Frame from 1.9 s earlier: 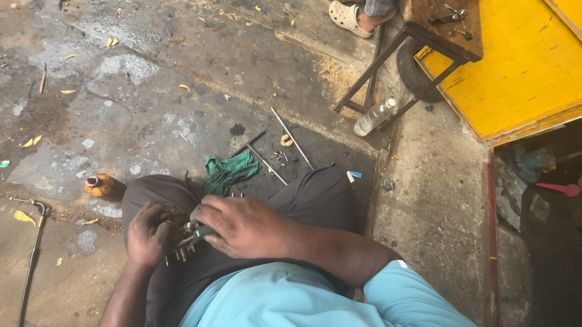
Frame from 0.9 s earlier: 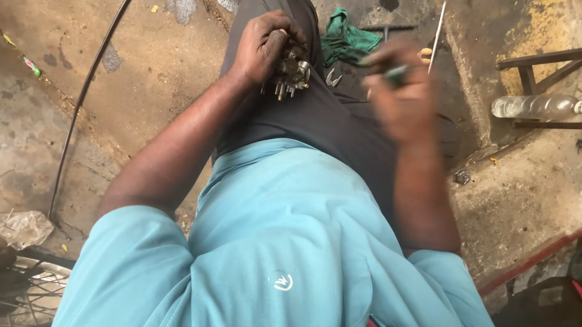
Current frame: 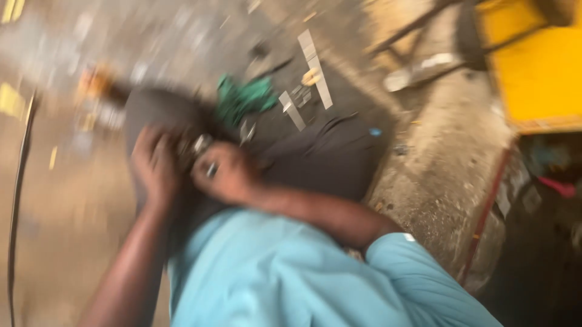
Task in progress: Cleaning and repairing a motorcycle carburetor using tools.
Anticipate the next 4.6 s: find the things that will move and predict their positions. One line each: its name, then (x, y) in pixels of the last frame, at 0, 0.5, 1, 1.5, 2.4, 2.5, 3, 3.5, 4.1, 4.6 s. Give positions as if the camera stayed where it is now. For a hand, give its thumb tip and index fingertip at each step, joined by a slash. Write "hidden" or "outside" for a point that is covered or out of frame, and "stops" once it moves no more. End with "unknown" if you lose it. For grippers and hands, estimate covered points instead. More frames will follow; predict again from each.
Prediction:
metal carburetor body: (191, 148) (204, 158) (200, 157) (227, 118) (230, 107) (232, 107) (227, 103) (229, 88) (176, 195) (179, 202)
green-handled screwdriver: (215, 170) (222, 170) (228, 160) (240, 161) (241, 159) (238, 157) (240, 168) (250, 162) (280, 150) (279, 155)
small brass needle screw: hidden hidden hidden hidden hidden hidden hidden (259, 102) (297, 96) (294, 100)
left hand: (165, 140)/(176, 132) (195, 157)/(181, 135) (203, 176)/(181, 126) (215, 118)/(200, 100) (222, 115)/(209, 91) (219, 109)/(205, 88) (205, 99)/(207, 76) (203, 99)/(210, 62) (177, 203)/(169, 160) (182, 217)/(162, 172)
right hand: (193, 175)/(203, 167) (205, 173)/(210, 165) (208, 164)/(217, 154) (228, 116)/(222, 114) (245, 109)/(233, 104) (248, 107)/(238, 104) (260, 110)/(253, 106) (270, 108)/(259, 103) (306, 102)/(300, 101) (303, 106)/(295, 105)

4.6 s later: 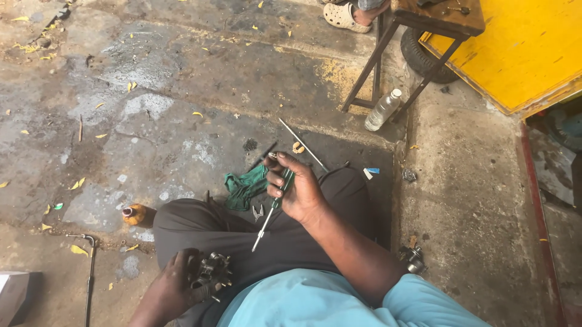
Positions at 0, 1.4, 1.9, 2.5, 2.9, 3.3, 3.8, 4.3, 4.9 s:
metal carburetor body: (211, 272) (152, 285) stops
green-handled screwdriver: (276, 203) (251, 223) (253, 228) (255, 227) (256, 222) (260, 216) stops
small brass needle screw: (274, 155) (224, 202) (222, 215) (219, 214) (219, 215) (229, 210) (231, 210) (230, 214) (226, 211)
left hand: (217, 285)/(194, 249) (218, 204)/(220, 199) (218, 223)/(224, 216) (217, 223)/(221, 211) (213, 220)/(213, 212) (223, 218)/(223, 212) (227, 218)/(223, 212) (227, 223)/(222, 215) (217, 218)/(213, 214)
right hand: (282, 157)/(276, 159) (232, 209)/(231, 206) (223, 234)/(221, 217) (223, 232)/(223, 217) (224, 226)/(226, 215) (231, 215)/(236, 209) (234, 212)/(238, 206) (234, 217)/(236, 209) (234, 211)/(236, 206)

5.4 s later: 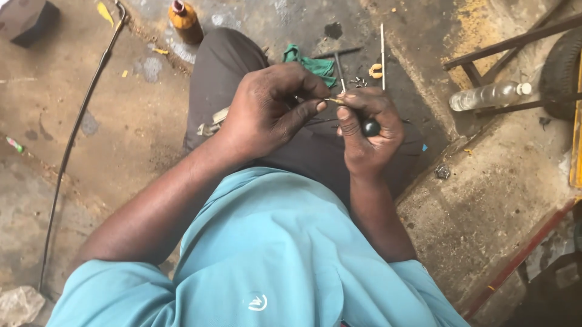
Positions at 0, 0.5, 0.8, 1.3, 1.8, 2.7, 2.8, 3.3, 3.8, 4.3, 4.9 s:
green-handled screwdriver: (370, 128) (366, 124) (367, 125) (367, 123) (365, 126) (353, 122) (353, 122) (354, 123) (348, 123) (349, 125) (354, 123)
small brass needle screw: (335, 101) (331, 100) (331, 98) (332, 99) (328, 102) (317, 103) stops
left hand: (320, 104)/(319, 93) (324, 106)/(324, 94) (323, 105)/(324, 89) (320, 104)/(318, 94) (312, 106)/(313, 94) (304, 108)/(307, 95) (304, 108)/(307, 95) (305, 106)/(304, 97) (308, 108)/(306, 99) (311, 110)/(306, 99) (313, 111)/(311, 98)
right hand: (340, 110)/(350, 102) (335, 109)/(343, 104) (336, 109)/(344, 103) (338, 108)/(346, 99) (336, 108)/(342, 101) (324, 106)/(328, 102) (324, 106)/(327, 103) (323, 108)/(330, 98) stops

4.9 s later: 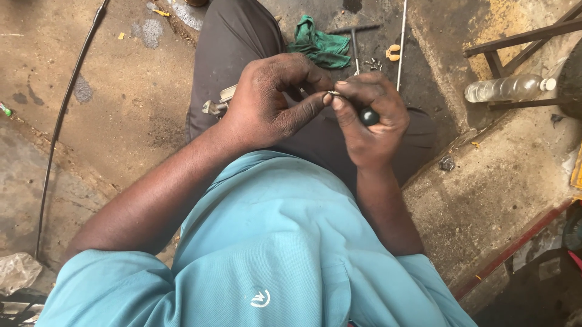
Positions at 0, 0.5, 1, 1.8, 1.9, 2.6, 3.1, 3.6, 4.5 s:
green-handled screwdriver: (368, 116) (377, 111) (374, 112) (371, 116) (375, 118) (384, 127) (386, 126) (386, 127) (379, 127)
small brass needle screw: (335, 93) (341, 94) (337, 94) (333, 97) (337, 98) (348, 107) (349, 108) (350, 108) (342, 108)
left hand: (327, 100)/(325, 86) (330, 103)/(326, 94) (328, 100)/(322, 96) (327, 100)/(323, 94) (328, 100)/(324, 94) (338, 112)/(329, 100) (343, 118)/(338, 101) (336, 115)/(324, 104) (335, 112)/(330, 102)
right hand: (334, 100)/(341, 88) (344, 101)/(350, 86) (342, 103)/(347, 88) (340, 104)/(344, 94) (342, 103)/(345, 96) (348, 113)/(356, 101) (351, 114)/(360, 104) (352, 113)/(361, 104) (343, 116)/(352, 105)

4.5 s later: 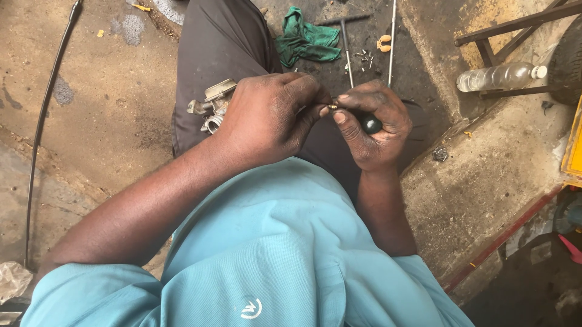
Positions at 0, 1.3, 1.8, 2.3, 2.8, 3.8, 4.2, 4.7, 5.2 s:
metal carburetor body: (214, 106) (214, 106) (214, 106) (214, 106) (214, 106) (214, 106) (220, 125) (214, 112) (252, 64)
green-handled screwdriver: (371, 124) (351, 135) (342, 138) (337, 143) (336, 145) (343, 131) (375, 126) (383, 120) (423, 125)
small brass needle screw: (333, 106) (314, 119) (305, 116) (304, 109) (306, 105) (322, 108) (356, 103) (367, 95) (405, 97)
left hand: (325, 111)/(320, 101) (301, 124)/(304, 115) (293, 117)/(293, 112) (291, 112)/(291, 108) (290, 108)/(297, 99) (305, 127)/(315, 99) (248, 135)/(235, 84) (232, 129)/(226, 79) (218, 48)/(257, 54)
right hand: (334, 114)/(343, 102) (322, 128)/(323, 125) (309, 134)/(318, 123) (302, 133)/(317, 111) (308, 121)/(321, 102) (314, 116)/(328, 96) (346, 112)/(358, 100) (359, 107)/(367, 94) (398, 103)/(413, 92)

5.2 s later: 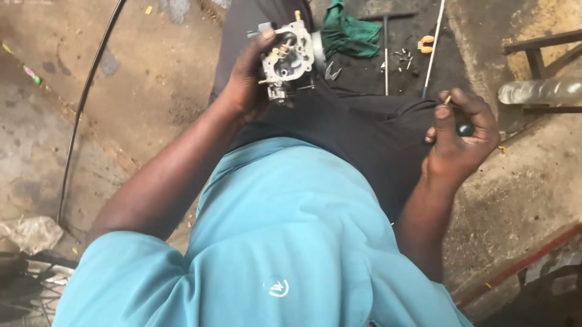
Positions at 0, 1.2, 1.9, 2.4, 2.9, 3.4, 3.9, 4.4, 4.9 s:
metal carburetor body: (289, 56) (294, 81) (297, 77) (296, 76) (288, 75) (289, 74) (291, 74) (294, 76) (298, 74)
green-handled screwdriver: (464, 130) (458, 125) (418, 137) (412, 108) (321, 98) (317, 97) (321, 97) (364, 84) (376, 73)
small brass needle screw: (447, 100) (459, 93) (462, 95) (388, 92) (294, 89) stops
left hand: (266, 34)/(300, 44) (300, 103)/(293, 41) (289, 104)/(291, 42) (290, 101)/(292, 38) (294, 97)/(291, 38) stops
right hand: (440, 105)/(457, 95) (451, 100)/(466, 86) (474, 109)/(464, 93) (391, 103)/(396, 87) (301, 91)/(296, 86) (294, 90)/(304, 86) (299, 89)/(304, 86) (346, 79)/(351, 62) (403, 56)/(431, 46)

